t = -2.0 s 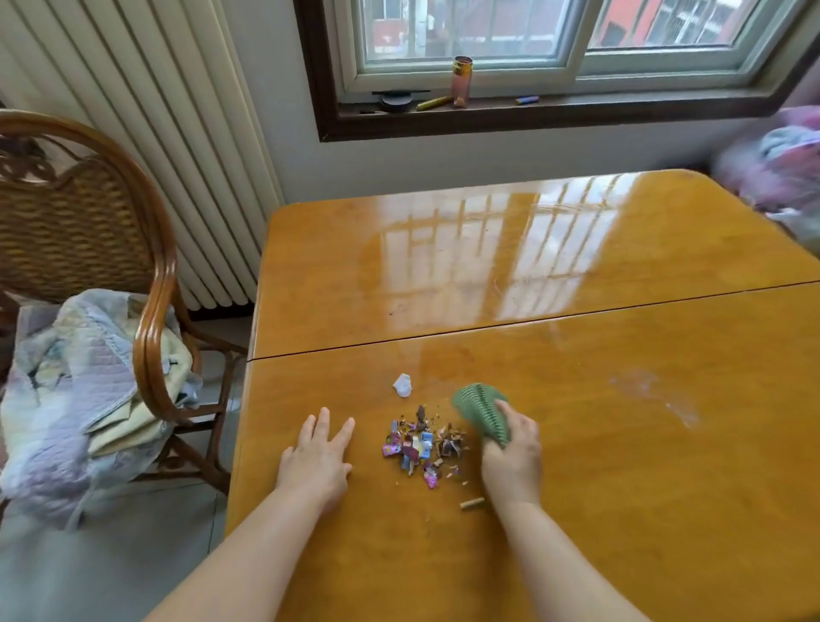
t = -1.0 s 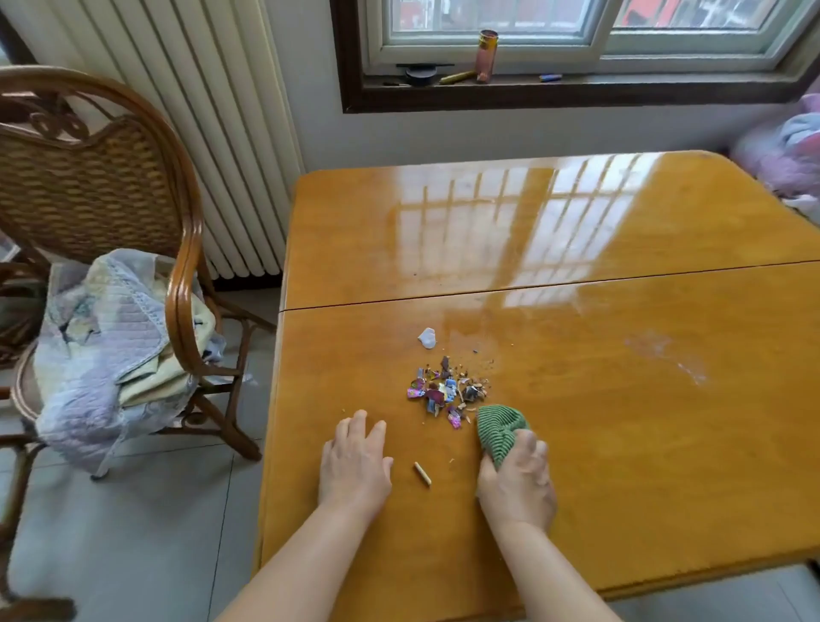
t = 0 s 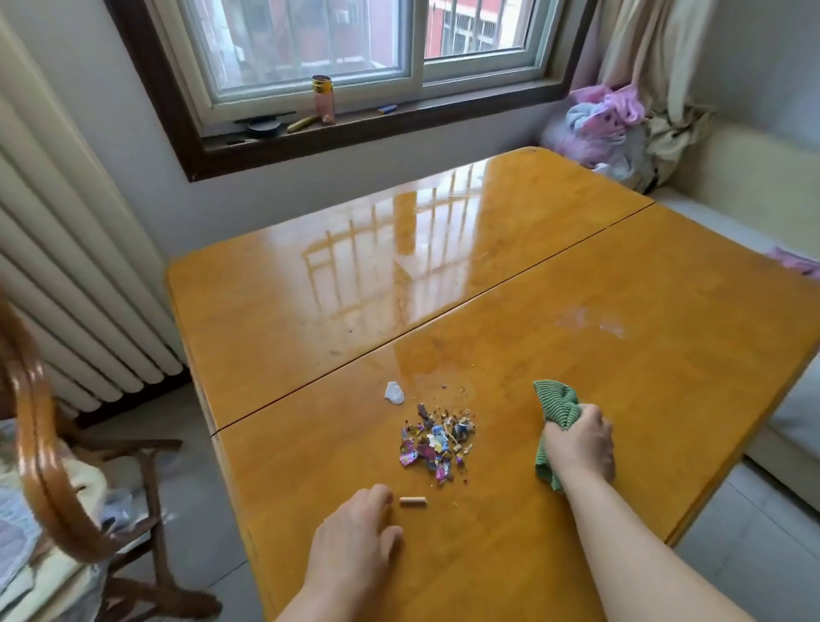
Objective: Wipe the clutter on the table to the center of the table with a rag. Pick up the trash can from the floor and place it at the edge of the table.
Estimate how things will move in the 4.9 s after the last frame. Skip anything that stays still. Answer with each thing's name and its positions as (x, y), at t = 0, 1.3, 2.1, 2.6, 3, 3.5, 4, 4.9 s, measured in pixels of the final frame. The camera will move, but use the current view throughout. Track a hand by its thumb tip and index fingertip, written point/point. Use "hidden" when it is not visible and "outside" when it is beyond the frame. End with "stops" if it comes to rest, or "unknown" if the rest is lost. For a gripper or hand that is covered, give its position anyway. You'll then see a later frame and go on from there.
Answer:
green striped rag: (557, 413) (388, 400) (459, 393) (390, 452) (390, 452) (390, 452) (390, 452) (458, 403)
pile of colorful wrappers and scraps: (436, 442) (428, 460) (423, 478) stops
left hand: (406, 516)/(396, 491) (327, 418)/(317, 389) (362, 458)/(348, 423) (150, 587)/(173, 569) outside outside outside outside
right hand: (552, 423)/(576, 412) (421, 414)/(385, 394) (458, 423)/(472, 382) (166, 605)/(151, 620) outside outside outside (460, 425)/(495, 376)

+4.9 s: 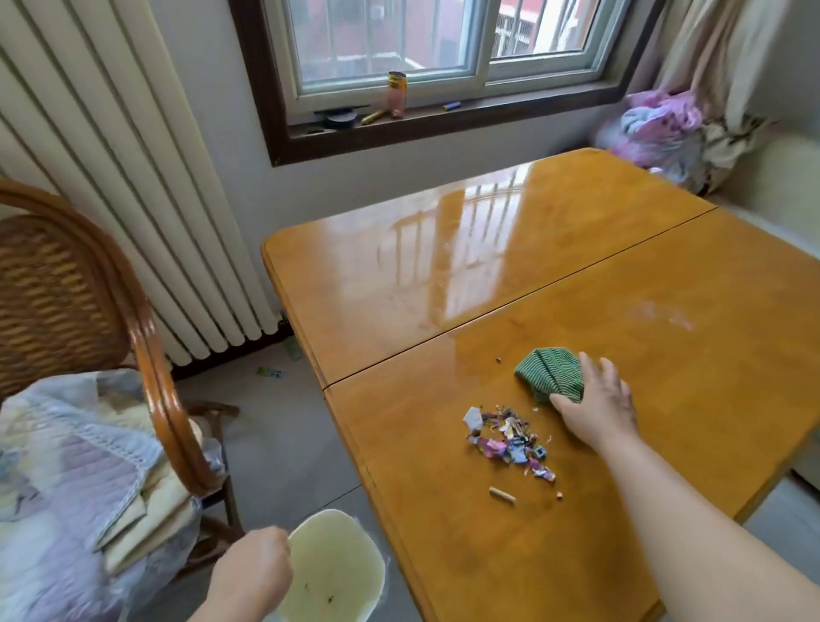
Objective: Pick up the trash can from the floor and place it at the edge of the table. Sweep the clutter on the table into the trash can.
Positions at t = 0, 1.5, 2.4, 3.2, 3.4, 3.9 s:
green striped rag: (553, 375) (506, 428) (531, 452) (400, 501) (417, 483) (501, 429)
small cream trash can with plastic liner: (331, 571) (358, 536) (364, 544) (354, 542) (352, 545) (353, 525)
pile of colorful wrappers and scraps: (509, 442) (509, 442) (509, 442) (388, 490) (394, 470) (349, 508)
left hand: (277, 542)/(277, 561) (316, 494)/(325, 504) (320, 506)/(337, 517) (312, 508)/(328, 516) (310, 509)/(324, 518) (309, 491)/(324, 498)
right hand: (552, 396)/(583, 355) (512, 457)/(533, 427) (528, 462)/(562, 450) (408, 541)/(415, 488) (427, 515)/(436, 469) (505, 449)/(526, 423)

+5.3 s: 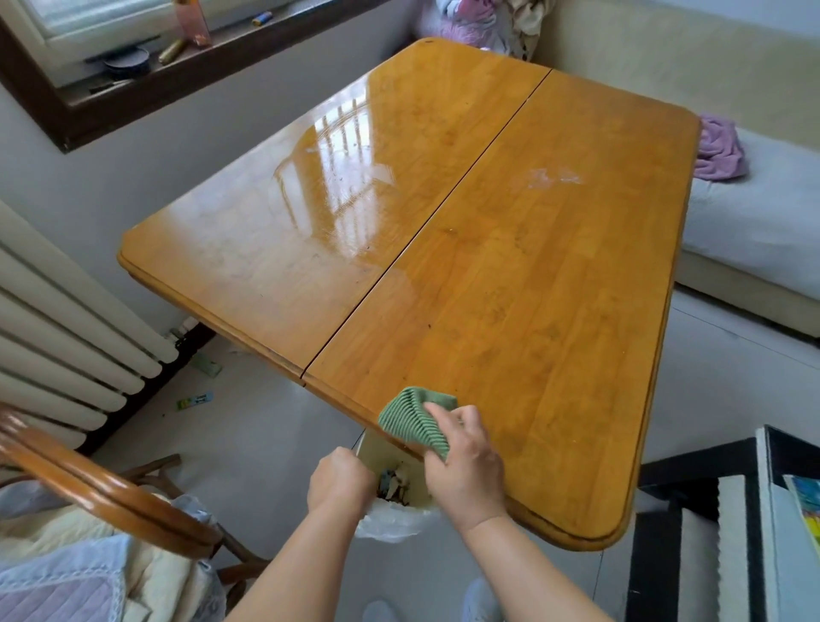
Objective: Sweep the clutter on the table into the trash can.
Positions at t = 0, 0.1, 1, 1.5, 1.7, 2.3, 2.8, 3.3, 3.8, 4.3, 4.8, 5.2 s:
green striped rag: (416, 418) (462, 410) (480, 342) (503, 289) (404, 322) (447, 304) (519, 351) (362, 355) (307, 347) (383, 323) (389, 277) (282, 268)
small cream trash can with plastic liner: (395, 491) (398, 490) (370, 475) (354, 444) (349, 442) (340, 443) (327, 439) (322, 447) (283, 433) (264, 403) (243, 386) (226, 372)
pile of colorful wrappers and scraps: (392, 486) (391, 485) (365, 474) (353, 438) (350, 437) (337, 443) (322, 434) (325, 443) (293, 422) (262, 402) (241, 387) (225, 372)
left hand: (347, 488)/(365, 488) (341, 493)/(362, 489) (316, 483)/(337, 482) (307, 445)/(327, 442) (304, 444)/(321, 443) (294, 454)/(307, 451) (271, 438)/(288, 435) (277, 436)/(295, 437) (257, 425)/(269, 433) (212, 404)/(228, 407) (189, 391)/(209, 393) (173, 378)/(194, 378)
right hand: (432, 447)/(425, 400) (470, 447)/(471, 404) (477, 364)/(491, 341) (488, 301)/(517, 281) (412, 342)/(405, 307) (446, 325)/(449, 296) (519, 376)/(535, 344) (364, 377)/(378, 342) (306, 369)/(314, 332) (375, 344)/(389, 317) (379, 292)/(401, 272) (295, 282)/(285, 251)

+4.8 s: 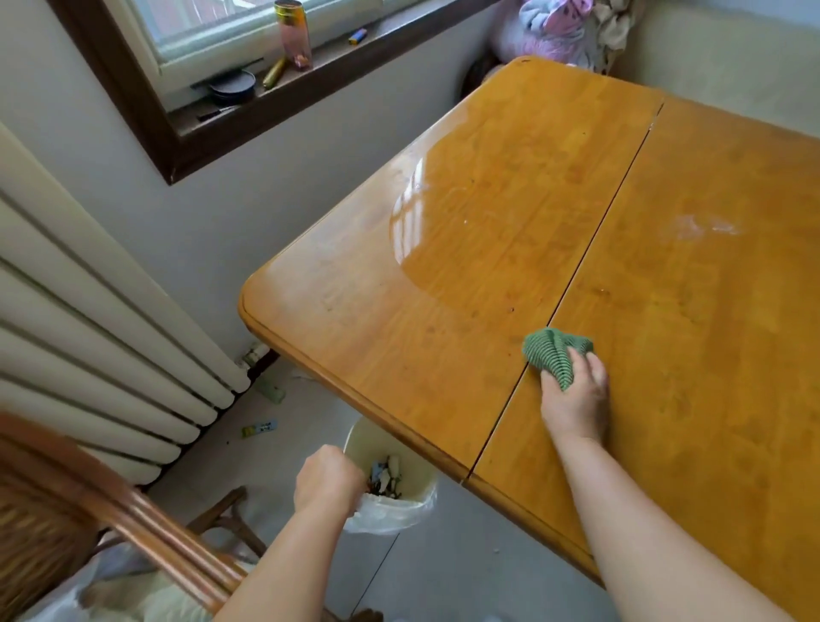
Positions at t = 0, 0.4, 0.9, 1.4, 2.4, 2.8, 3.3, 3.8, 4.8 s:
green striped rag: (555, 355) (436, 343) (391, 359) (492, 269) (392, 242) (345, 275) (373, 212) (366, 230) (398, 338)
small cream trash can with plastic liner: (389, 480) (369, 460) (366, 442) (363, 442) (321, 414) (309, 412) (303, 404) (303, 429) (391, 485)
pile of colorful wrappers and scraps: (383, 477) (365, 461) (361, 444) (358, 444) (320, 420) (313, 417) (306, 412) (297, 443) (383, 491)
left hand: (333, 485)/(352, 485) (315, 469)/(336, 468) (322, 449)/(337, 445) (315, 452)/(331, 447) (278, 423)/(287, 419) (272, 421)/(279, 416) (263, 417)/(271, 411) (253, 448)/(263, 446) (344, 513)/(351, 502)
right hand: (546, 374)/(567, 349) (451, 359)/(441, 322) (397, 378)/(368, 345) (485, 286)/(491, 259) (411, 259)/(395, 227) (363, 288)/(339, 264) (375, 231)/(375, 204) (384, 248)/(366, 216) (417, 356)/(398, 326)

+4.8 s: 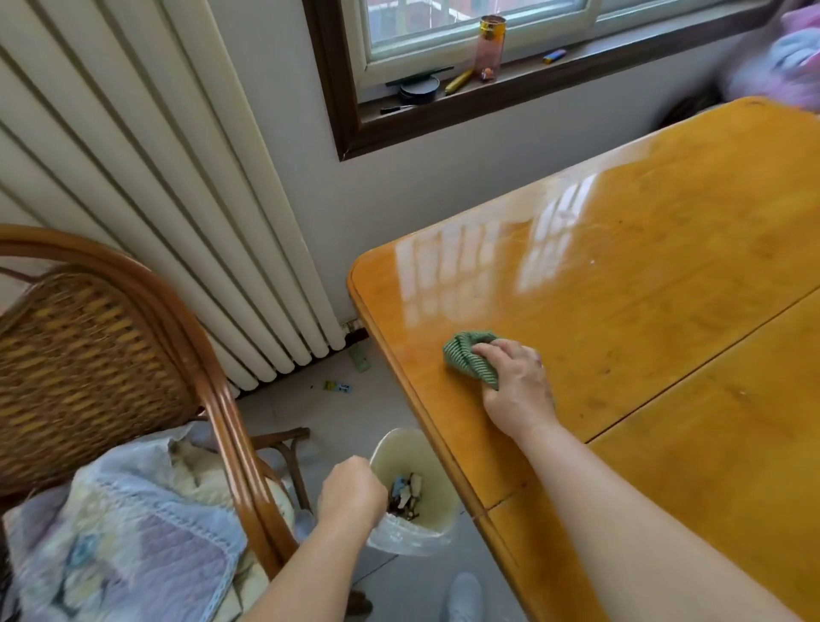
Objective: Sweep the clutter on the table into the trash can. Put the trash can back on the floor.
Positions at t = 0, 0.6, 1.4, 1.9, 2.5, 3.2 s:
green striped rag: (471, 358) outside outside outside hidden hidden
small cream trash can with plastic liner: (410, 492) outside outside outside outside outside
pile of colorful wrappers and scraps: (404, 495) outside outside outside outside outside
left hand: (359, 493)/(370, 487) outside outside outside outside outside
right hand: (483, 383)/(476, 346) outside outside outside outside outside

